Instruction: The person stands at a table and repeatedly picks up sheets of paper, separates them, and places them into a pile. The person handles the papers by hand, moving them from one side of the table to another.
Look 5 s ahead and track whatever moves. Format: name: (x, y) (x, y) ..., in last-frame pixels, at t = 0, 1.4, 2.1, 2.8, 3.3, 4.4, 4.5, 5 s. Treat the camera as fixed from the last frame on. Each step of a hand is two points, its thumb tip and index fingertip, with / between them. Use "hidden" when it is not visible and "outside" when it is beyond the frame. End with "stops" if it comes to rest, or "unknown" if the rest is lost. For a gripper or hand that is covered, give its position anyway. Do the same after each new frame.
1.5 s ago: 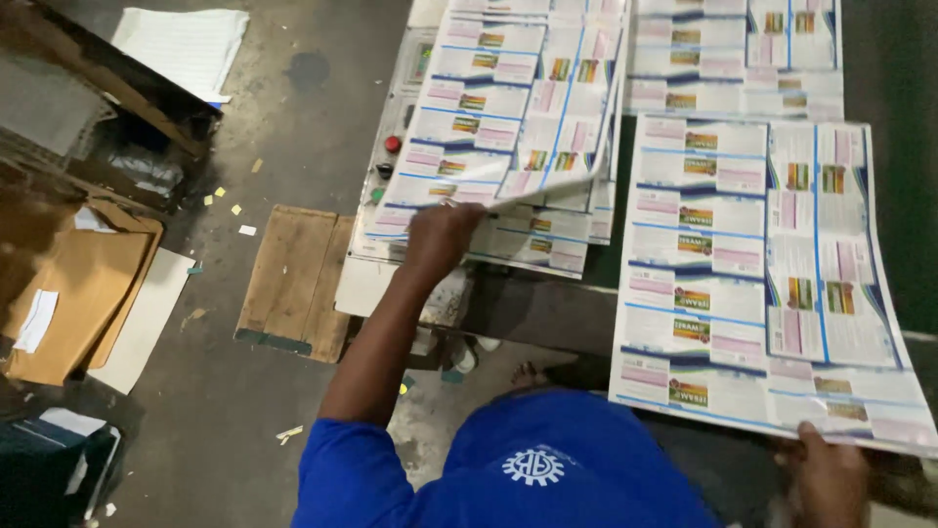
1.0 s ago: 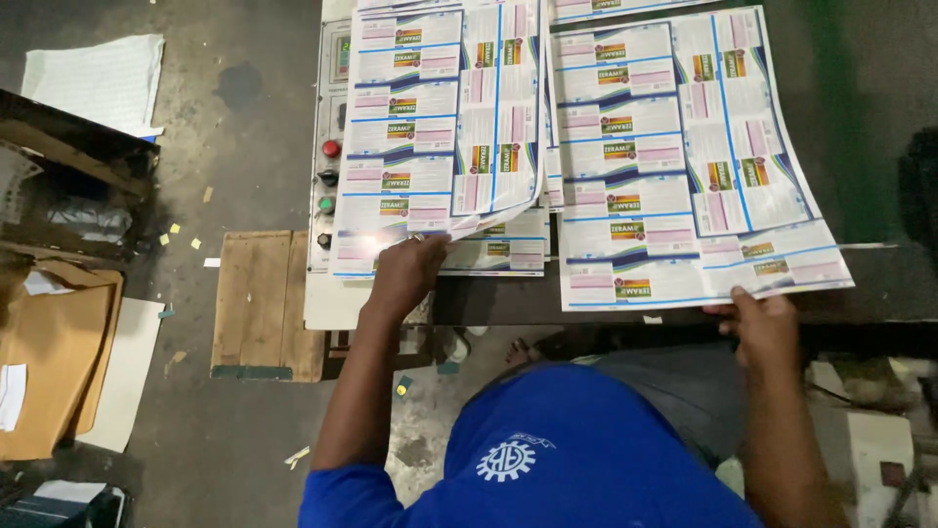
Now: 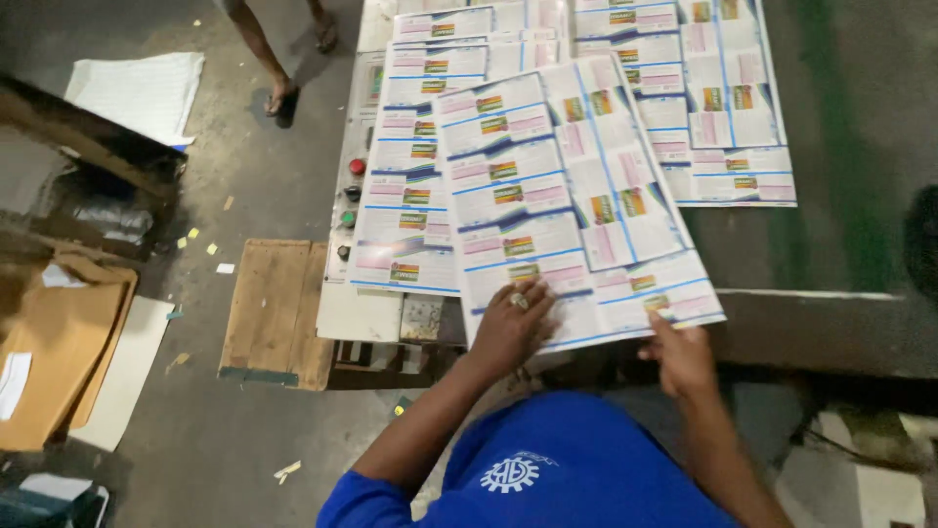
blue and white printed sheet: (569, 205) (700, 212) (653, 64) (653, 64) (653, 64) hidden hidden hidden
blue and white printed sheet: (418, 169) (471, 151) (489, 183) (664, 212) (710, 240) (683, 122) stops
blue and white printed sheet: hidden hidden hidden (450, 158) (474, 135) (540, 182) (557, 191) (680, 216)
blue and white printed sheet: hidden hidden hidden hidden hidden (407, 143) (407, 143) (476, 129)
left hand: (555, 329)/(552, 298) (449, 270)/(453, 259) (508, 297)/(514, 282) (475, 284)/(469, 244) (452, 249)/(453, 243) (573, 319)/(571, 308) (594, 327)/(590, 314) (499, 260)/(467, 210)
right hand: (654, 315)/(652, 308) (781, 344)/(779, 340) (666, 313)/(663, 296) (750, 346)/(754, 331) (788, 383)/(790, 371) (632, 327)/(624, 308) (630, 319)/(622, 303) (757, 358)/(757, 344)

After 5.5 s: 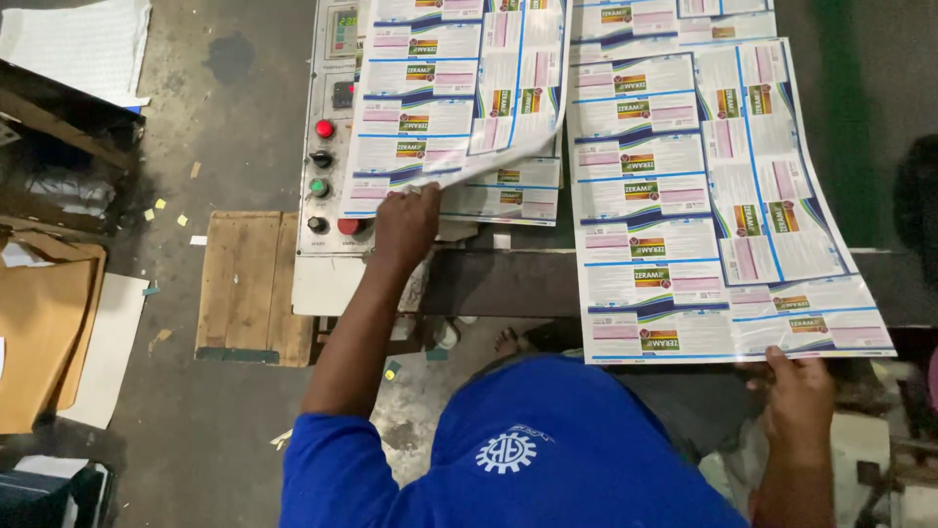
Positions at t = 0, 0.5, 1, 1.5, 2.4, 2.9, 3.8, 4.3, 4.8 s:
blue and white printed sheet: (711, 205) (710, 190) (699, 114) (720, 28) (720, 28) hidden hidden hidden hidden
blue and white printed sheet: (462, 81) (470, 107) (457, 70) (549, 157) (720, 202) (700, 185) (648, 103) hidden hidden
blue and white printed sheet: hidden hidden hidden (390, 108) (451, 74) (460, 99) (459, 170) (537, 171) (614, 172)
blue and white printed sheet: hidden hidden hidden hidden hidden hidden (345, 152) (361, 114) (395, 82)
left hand: (429, 202)/(434, 191) (442, 231)/(448, 219) (414, 203)/(414, 196) (566, 315)/(573, 280) (419, 178)/(423, 159) (459, 231)/(458, 212) (538, 281)/(541, 260) (481, 237)/(468, 201) (428, 203)/(427, 197)
right hand: (773, 351)/(773, 335) (751, 335)/(747, 324) (734, 234)/(733, 227) (615, 289)/(610, 270) (791, 344)/(795, 335) (759, 322)/(758, 317) (627, 281)/(622, 260) unknown

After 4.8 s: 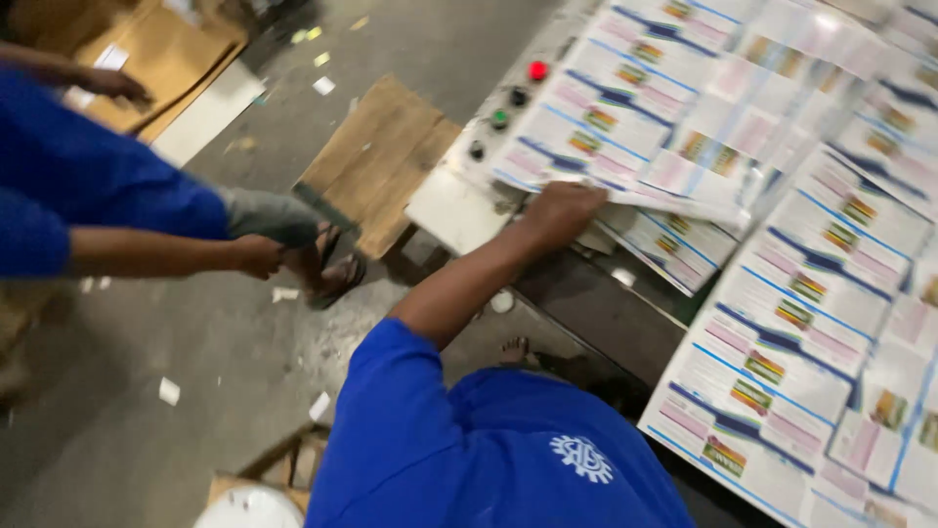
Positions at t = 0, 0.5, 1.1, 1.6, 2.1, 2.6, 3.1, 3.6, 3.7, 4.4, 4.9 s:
blue and white printed sheet: (857, 326) (925, 375) outside outside outside hidden hidden hidden hidden hidden hidden
blue and white printed sheet: (674, 95) (702, 135) (679, 109) (696, 238) (790, 317) (885, 396) (912, 343) (918, 201) stops
blue and white printed sheet: hidden hidden hidden (643, 31) (647, 110) (678, 130) (701, 131) (693, 101) (687, 107) (821, 259) (868, 331)
blue and white printed sheet: hidden hidden hidden hidden hidden hidden hidden hidden hidden (641, 90) (674, 78)
left hand: (591, 211)/(594, 205) (587, 236)/(596, 221) (567, 205)/(585, 183) (646, 381)/(673, 362) (592, 254)/(606, 207) (597, 233)/(596, 229) (600, 234)/(611, 224) (607, 257)/(626, 241) (617, 277)/(636, 260) (583, 236)/(600, 180) (587, 192)/(600, 183)

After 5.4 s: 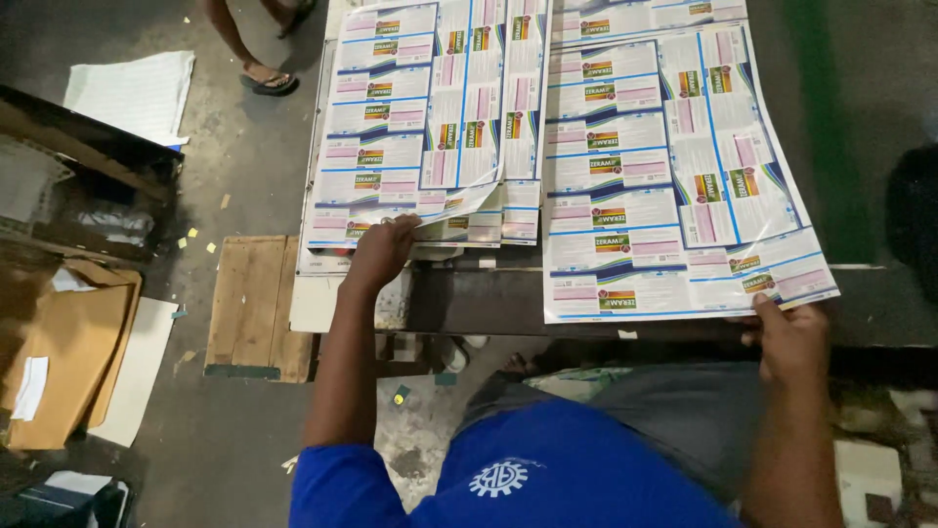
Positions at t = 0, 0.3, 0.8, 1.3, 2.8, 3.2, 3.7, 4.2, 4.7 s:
blue and white printed sheet: (671, 173) (679, 167) (644, 102) (570, 45) hidden hidden hidden hidden hidden
blue and white printed sheet: (413, 120) (420, 120) (400, 150) (468, 210) (627, 168) (648, 116) (660, 38) (670, 10) (670, 10)
blue and white printed sheet: hidden hidden (287, 146) (287, 146) (287, 146) (287, 146) (287, 146) (287, 146) (476, 47)
stool with green patterned seat: (583, 381) (583, 381) (583, 381) hidden (493, 412) (447, 400) (480, 387) (521, 372) (551, 313)
left hand: (412, 234)/(416, 221) (397, 220)/(398, 212) (396, 261)/(398, 244) (512, 376)/(512, 351) (430, 419)/(413, 413) (380, 438)/(376, 455) unknown
right hand: (756, 296)/(754, 290) (739, 271)/(736, 262) (721, 197)/(728, 186) (569, 303)/(568, 289) (718, 273)/(727, 262) (733, 215)/(733, 209) (713, 118)/(708, 113) (715, 64)/(709, 70) (672, 187)/(665, 170)

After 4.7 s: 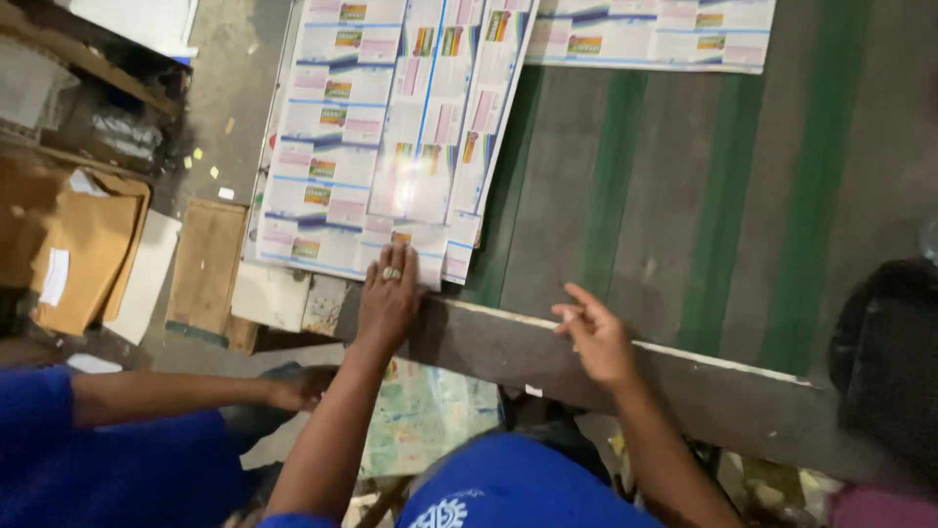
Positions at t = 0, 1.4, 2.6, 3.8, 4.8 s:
blue and white printed sheet: (374, 129) (553, 188) outside hidden hidden
blue and white printed sheet: hidden (341, 204) (337, 179) (574, 141) outside
blue and white printed sheet: hidden hidden (449, 95) (362, 147) (412, 140)
left hand: (423, 291)/(407, 249) (440, 330)/(415, 273) (360, 318)/(363, 284) (351, 275)/(353, 249) (425, 276)/(429, 246)
right hand: (573, 303)/(579, 274) (676, 292)/(679, 279) (687, 13)/(681, 15) (686, 248)/(685, 235) (530, 242)/(529, 221)

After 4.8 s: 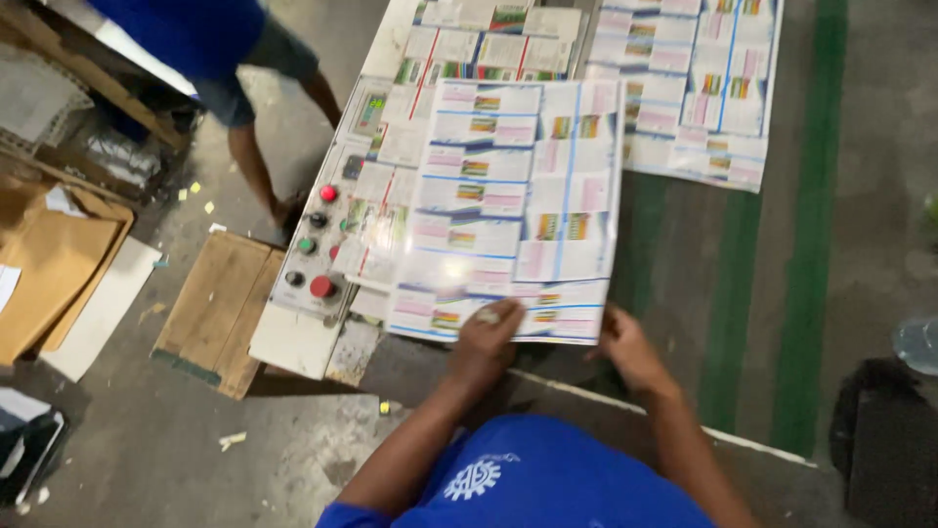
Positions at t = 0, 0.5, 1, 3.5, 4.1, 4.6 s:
blue and white printed sheet: (516, 208) (549, 286) (682, 327) (557, 156) stops
blue and white printed sheet: hidden hidden hidden hidden (639, 396) (691, 398)
left hand: (506, 337)/(521, 311) (537, 425)/(545, 402) (308, 310)/(291, 300) (379, 298)/(370, 286) (343, 301)/(321, 287) (345, 301)/(323, 288)
right hand: (599, 325)/(597, 303) (595, 411)/(596, 397) (712, 464)/(719, 451) outside (550, 442)/(552, 403) (602, 404)/(658, 392)

